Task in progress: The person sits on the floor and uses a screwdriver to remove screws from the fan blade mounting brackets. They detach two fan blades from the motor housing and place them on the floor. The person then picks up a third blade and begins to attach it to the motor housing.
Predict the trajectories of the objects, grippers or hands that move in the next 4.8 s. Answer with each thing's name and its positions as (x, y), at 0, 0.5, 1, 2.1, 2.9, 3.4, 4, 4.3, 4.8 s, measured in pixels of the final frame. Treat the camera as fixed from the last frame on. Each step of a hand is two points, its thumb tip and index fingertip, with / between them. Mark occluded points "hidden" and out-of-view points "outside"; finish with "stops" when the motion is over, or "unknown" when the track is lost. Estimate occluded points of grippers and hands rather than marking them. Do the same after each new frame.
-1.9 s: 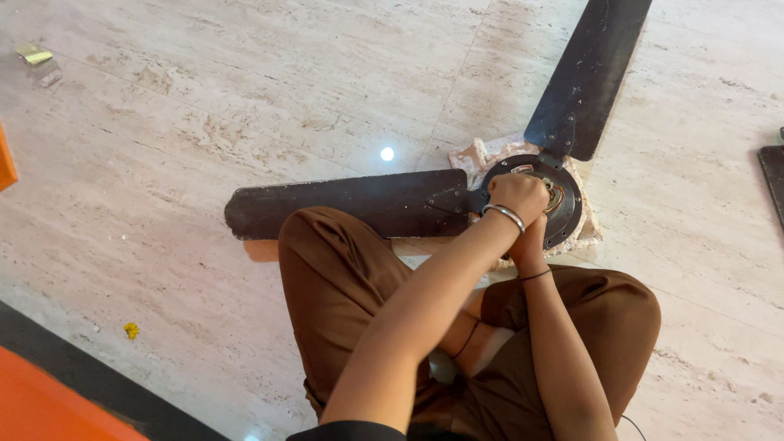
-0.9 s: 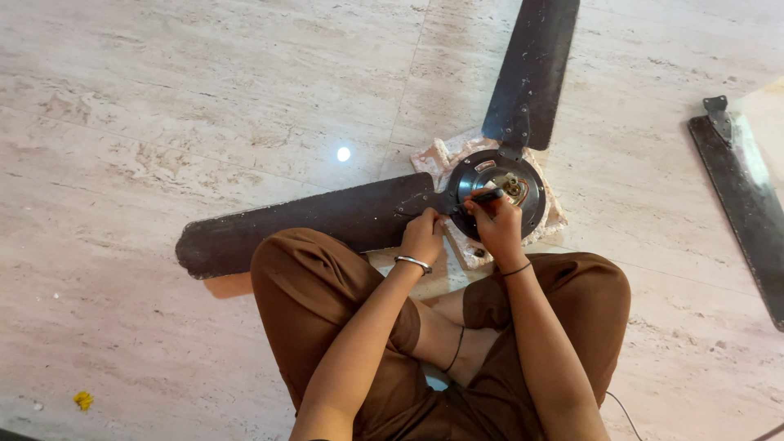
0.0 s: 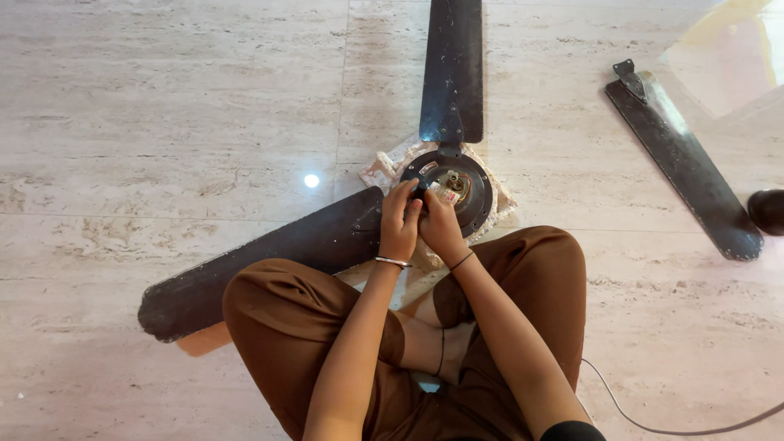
left hand: (420, 200)/(415, 182) (417, 201)/(417, 185) (413, 204)/(411, 186) (410, 223)/(408, 197) (415, 225)/(413, 202) (410, 232)/(417, 199) (410, 233)/(417, 197) (407, 230)/(417, 199) (400, 225)/(400, 193)
right hand: (418, 206)/(420, 200) (429, 199)/(425, 190) (419, 199)/(419, 181) (423, 198)/(409, 184) (415, 171)/(414, 198) (426, 170)/(419, 198) (425, 170)/(420, 197) (421, 170)/(417, 197) (412, 171)/(414, 198)

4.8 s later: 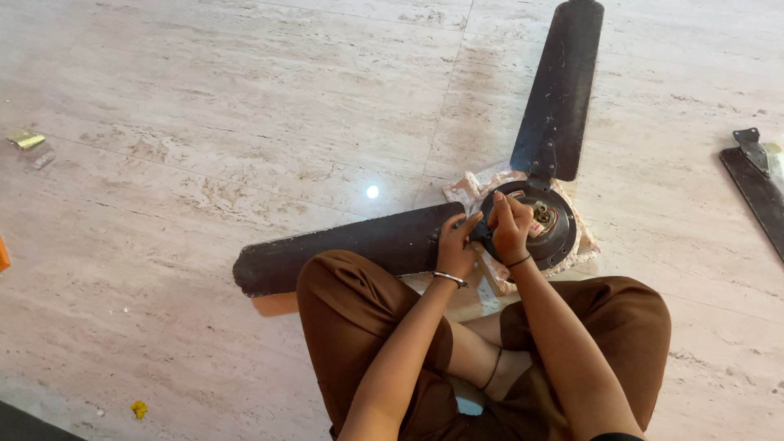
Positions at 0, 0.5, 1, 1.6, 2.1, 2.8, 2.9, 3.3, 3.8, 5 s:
black-handled screwdriver: (488, 218) (487, 215) (499, 219) (479, 219) (472, 226) (488, 222) (486, 220) (481, 222) (482, 223) hidden
left hand: (472, 246)/(480, 215) (468, 245)/(477, 213) (466, 240)/(479, 216) (470, 241)/(477, 216) (466, 236)/(471, 220) (461, 235)/(472, 214) (461, 234)/(472, 214) (467, 235)/(474, 218) (481, 235)/(486, 228) (479, 230)/(479, 229)
right hand: (500, 195)/(496, 221) (499, 191)/(510, 217) (525, 193)/(516, 218) (485, 189)/(484, 213) (479, 193)/(477, 217) (500, 192)/(507, 218) (497, 191)/(503, 218) (487, 191)/(502, 217) (498, 204)/(488, 224) (470, 197)/(482, 224)

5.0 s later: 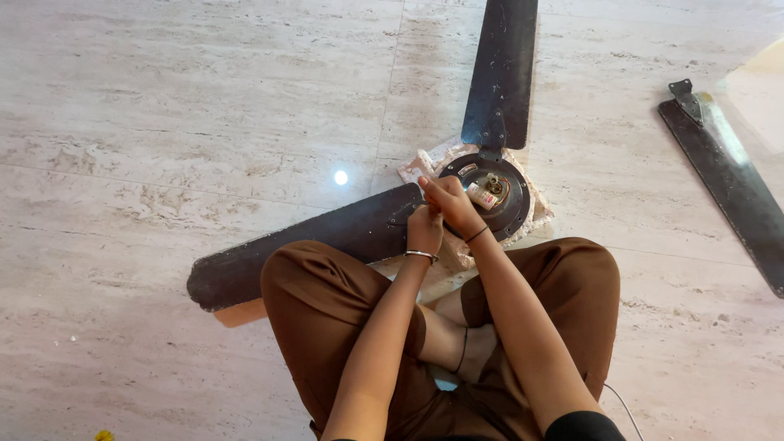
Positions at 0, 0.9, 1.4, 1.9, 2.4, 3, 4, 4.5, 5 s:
black-handled screwdriver: hidden hidden (457, 193) (474, 189) stops
right hand: (426, 178)/(442, 204) (436, 194)/(439, 211) (447, 195)/(458, 179) (462, 191)/(477, 178) (462, 192)/(472, 178) (470, 192)/(472, 170) (467, 190)/(469, 180) (476, 189)/(477, 180) (478, 187)/(479, 177)

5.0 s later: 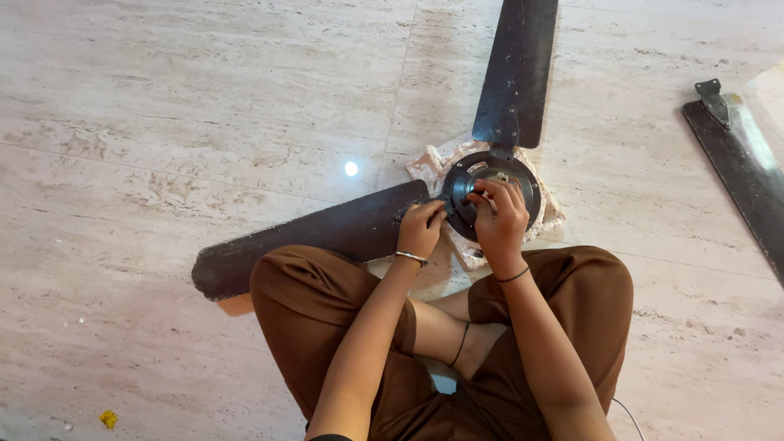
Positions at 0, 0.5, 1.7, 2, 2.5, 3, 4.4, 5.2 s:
black-handled screwdriver: (472, 196) (476, 196) (475, 198) (509, 200) (525, 221) stops
right hand: (478, 194)/(479, 185) (476, 197)/(479, 186) (476, 200)/(476, 185) (525, 194)/(529, 182) (556, 214)/(563, 202) (556, 206)/(561, 198) stops

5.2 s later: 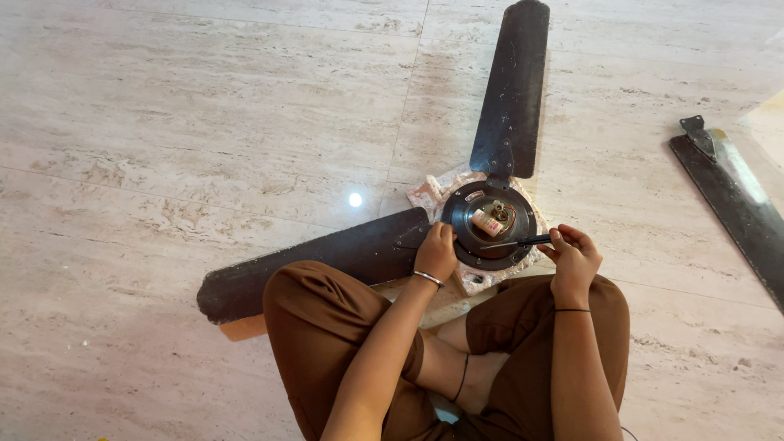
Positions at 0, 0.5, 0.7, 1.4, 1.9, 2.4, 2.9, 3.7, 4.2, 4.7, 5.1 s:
black-handled screwdriver: (528, 241) (532, 239) (533, 240) (499, 231) (465, 222) (472, 224) (462, 227) (456, 235) (453, 237) (456, 230) (462, 224)
left hand: (454, 237)/(452, 235) (469, 267)/(468, 264) (469, 274)/(470, 268) (432, 238)/(430, 222) (440, 243)/(440, 225) (439, 244)/(441, 227) (439, 243)/(442, 227) (452, 245)/(452, 223) (444, 240)/(450, 223) (435, 239)/(445, 221) (420, 238)/(424, 221)
right hand: (556, 233)/(558, 229) (561, 230)/(563, 226) (561, 230)/(563, 227) (523, 230)/(529, 222) (481, 227)/(483, 216) (491, 228)/(487, 217) (473, 236)/(467, 223) (470, 249)/(460, 229) (462, 245)/(456, 229) (471, 238)/(466, 218) (482, 235)/(472, 215)

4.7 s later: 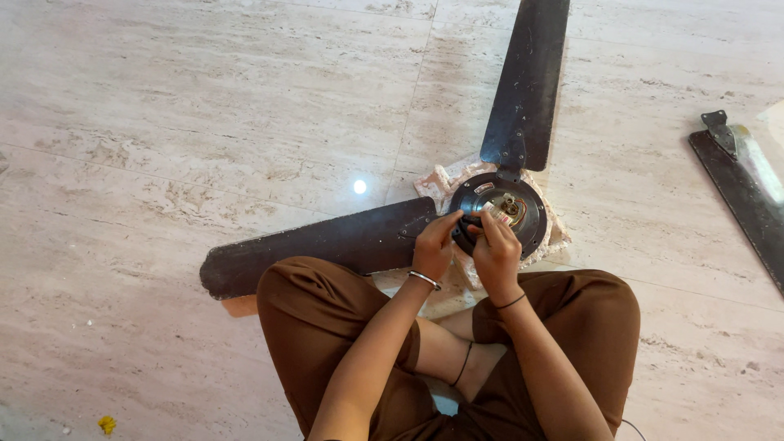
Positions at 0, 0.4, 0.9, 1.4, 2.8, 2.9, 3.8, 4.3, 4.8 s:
black-handled screwdriver: (470, 220) (477, 215) (475, 217) (474, 216) (484, 208) (489, 206) (465, 194) (454, 186) (452, 193)
left hand: (447, 229)/(458, 211) (431, 227)/(436, 210) (438, 226)/(435, 216) (435, 236)/(436, 219) (468, 222)/(462, 224) (479, 217)/(471, 219) (469, 199)/(461, 188) (464, 192)/(452, 174) (467, 201)/(459, 175)
right hand: (485, 230)/(482, 209) (497, 227)/(488, 206) (487, 225)/(482, 204) (480, 222)/(479, 201) (512, 219)/(513, 210) (516, 221)/(516, 213) (494, 228)/(494, 220) stops

